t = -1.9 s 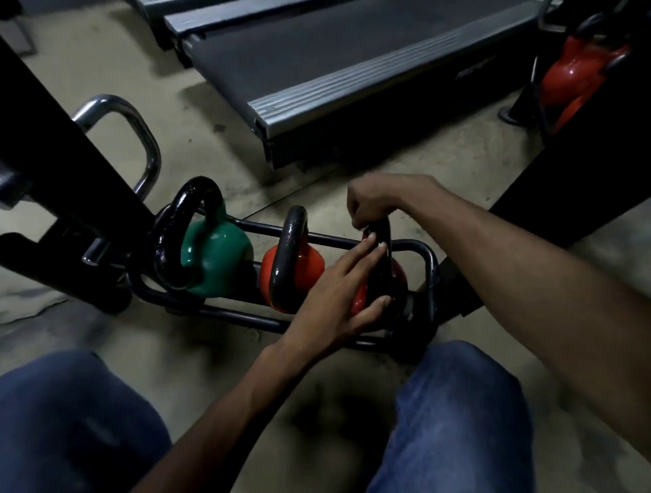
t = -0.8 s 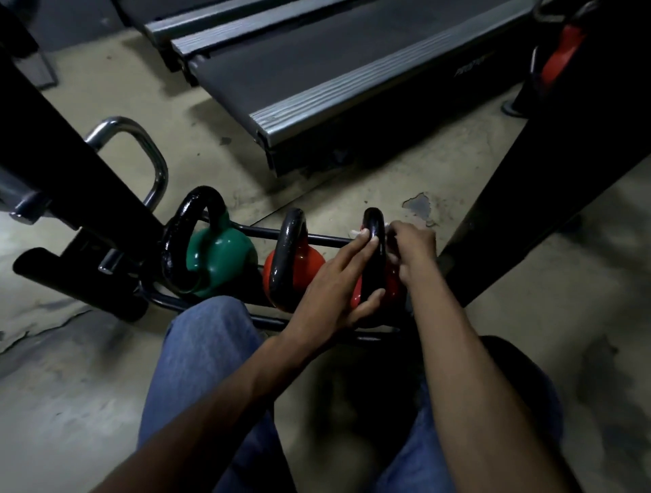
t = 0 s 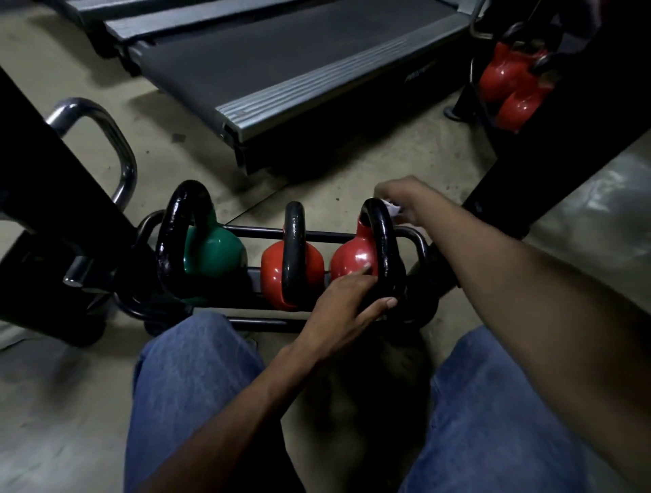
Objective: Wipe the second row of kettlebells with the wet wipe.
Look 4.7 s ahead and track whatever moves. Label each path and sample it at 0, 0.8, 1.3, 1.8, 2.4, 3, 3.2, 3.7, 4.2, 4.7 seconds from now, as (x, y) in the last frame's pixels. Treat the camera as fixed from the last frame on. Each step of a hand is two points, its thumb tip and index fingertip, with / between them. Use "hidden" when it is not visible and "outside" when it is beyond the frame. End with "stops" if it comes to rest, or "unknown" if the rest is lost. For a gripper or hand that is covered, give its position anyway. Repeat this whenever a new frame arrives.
white wet wipe: (392, 208) (374, 216) (363, 220) (366, 196) (364, 216) (370, 210) (396, 226) (373, 202) (367, 230) (389, 248)
left hand: (391, 296)/(388, 278) (394, 299)/(383, 286) (393, 296)/(385, 281) (390, 300)/(379, 279) (384, 302)/(379, 278) (378, 302)/(374, 284) (378, 302)/(378, 275) (377, 303)/(379, 276) (365, 307)/(378, 276) (366, 307)/(377, 276)
right hand: (380, 201)/(380, 201) (357, 210)/(357, 206) (381, 224)/(367, 225) (358, 203)/(361, 200) (383, 229)/(364, 226) (363, 211)/(365, 210) (399, 226)/(396, 228) (380, 197)/(382, 199) (385, 241)/(365, 240) (383, 258)/(384, 249)

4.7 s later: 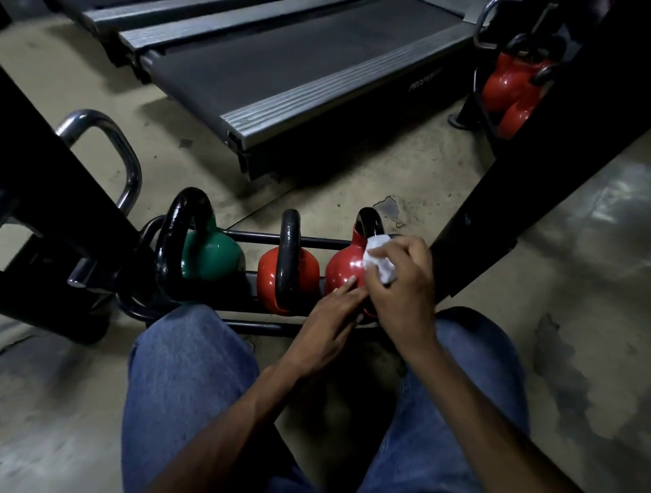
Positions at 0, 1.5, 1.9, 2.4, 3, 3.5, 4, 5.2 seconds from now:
white wet wipe: (379, 256) (369, 255) (365, 268) (386, 285) (373, 272) (364, 273) (389, 297) (379, 308)
left hand: (358, 313)/(370, 283) (357, 318)/(373, 295) (359, 320)/(364, 281) (357, 317)/(365, 281) (356, 317)/(364, 283) (358, 318)/(363, 282) (359, 318)/(365, 281) (359, 311)/(351, 272)
right hand: (374, 266)/(374, 257) (366, 263)/(369, 251) (389, 264)/(379, 258) (383, 291)/(388, 283) (366, 279)/(371, 272) (392, 266)/(386, 264) (382, 312)/(390, 308) (383, 320)/(376, 317)

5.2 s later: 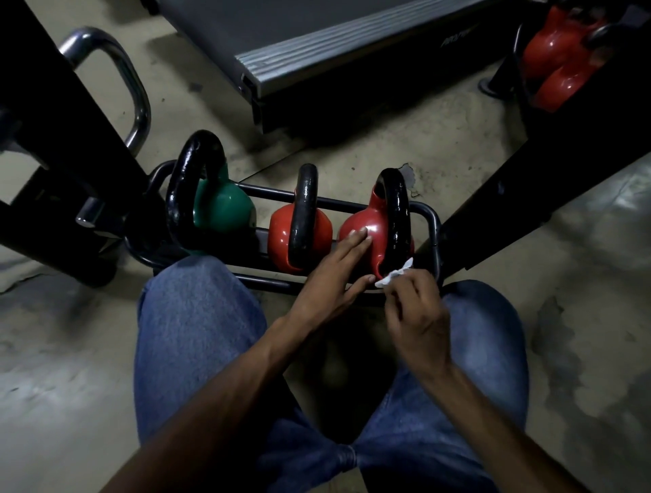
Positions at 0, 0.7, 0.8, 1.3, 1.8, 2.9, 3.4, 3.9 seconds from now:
white wet wipe: (394, 274) (376, 255) (378, 251) (385, 255) (379, 237) (404, 168) (397, 205) (389, 247)
left hand: (372, 276)/(367, 236) (368, 276)/(368, 237) (370, 276)/(368, 237) (375, 279)/(375, 252) (384, 277)/(379, 251) (385, 269)/(381, 251) (384, 270)/(380, 252) (376, 274)/(377, 252)
right hand: (397, 286)/(389, 283) (400, 248)/(386, 250) (406, 254)/(395, 247) (393, 272)/(386, 266) (388, 241)/(389, 235) (398, 172)/(409, 175) (378, 172)/(378, 175) (391, 263)/(387, 257)

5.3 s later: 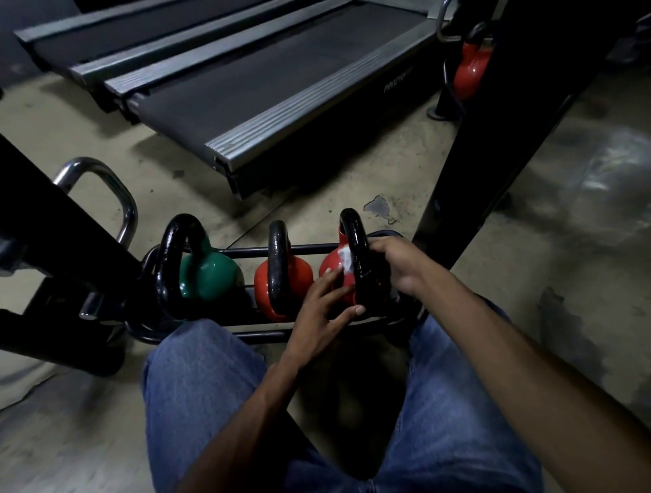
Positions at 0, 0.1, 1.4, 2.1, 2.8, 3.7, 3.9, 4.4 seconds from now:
white wet wipe: (346, 258) (341, 238) hidden (345, 265) (368, 295) (345, 241) (365, 262) (358, 257)
right hand: (366, 254)/(349, 255) (364, 245)/(345, 245) (336, 215)/(336, 219) (357, 312)/(345, 298) (372, 299)/(367, 297) (364, 236)/(358, 238) (375, 252)/(371, 258) (355, 260)/(356, 248)

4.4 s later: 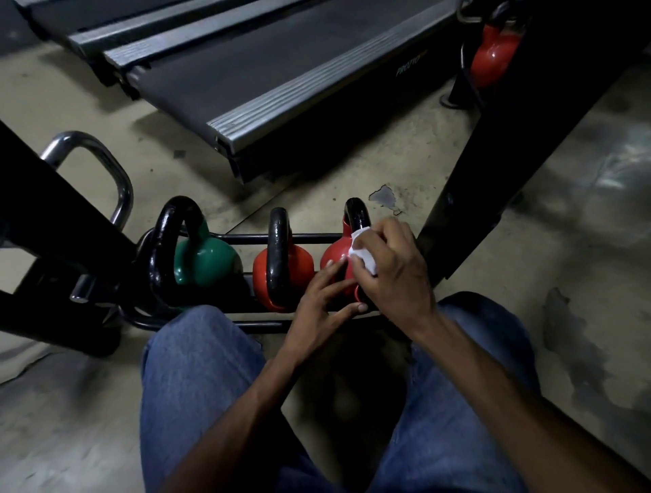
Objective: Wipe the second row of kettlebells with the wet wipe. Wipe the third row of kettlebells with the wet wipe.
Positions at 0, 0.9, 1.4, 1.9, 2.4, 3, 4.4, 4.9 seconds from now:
white wet wipe: (362, 250) (463, 364) hidden hidden hidden hidden outside outside
left hand: (364, 305)/(358, 274) (454, 346)/(451, 342) unknown
right hand: (359, 253)/(361, 241) (484, 345)/(471, 340) unknown

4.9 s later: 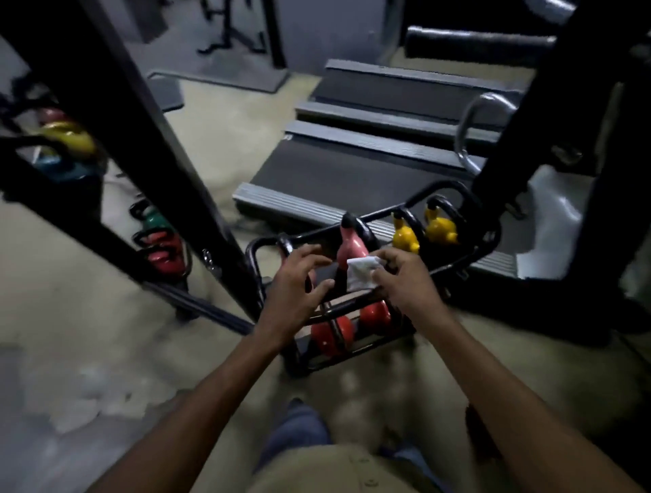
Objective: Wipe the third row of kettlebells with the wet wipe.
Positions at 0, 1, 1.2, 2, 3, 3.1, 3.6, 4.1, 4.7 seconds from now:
white wet wipe: (363, 272) hidden hidden (293, 236) (295, 237) (294, 239) (276, 232) (279, 237) (283, 243)
left hand: (332, 283)/(329, 261) (299, 289)/(290, 243) (300, 290)/(291, 249) (309, 284)/(281, 239) (306, 282)/(301, 280) (308, 279)/(300, 280) (302, 284)/(295, 275) (303, 287)/(295, 266) (306, 281)/(301, 280)
right hand: (373, 272)/(366, 267) (269, 239)/(278, 239) (270, 247)/(278, 241) (294, 247)/(287, 244) (299, 235)/(301, 240) (301, 245)/(295, 246) (279, 229)/(279, 236) (273, 252)/(276, 246) (292, 249)/(280, 247)

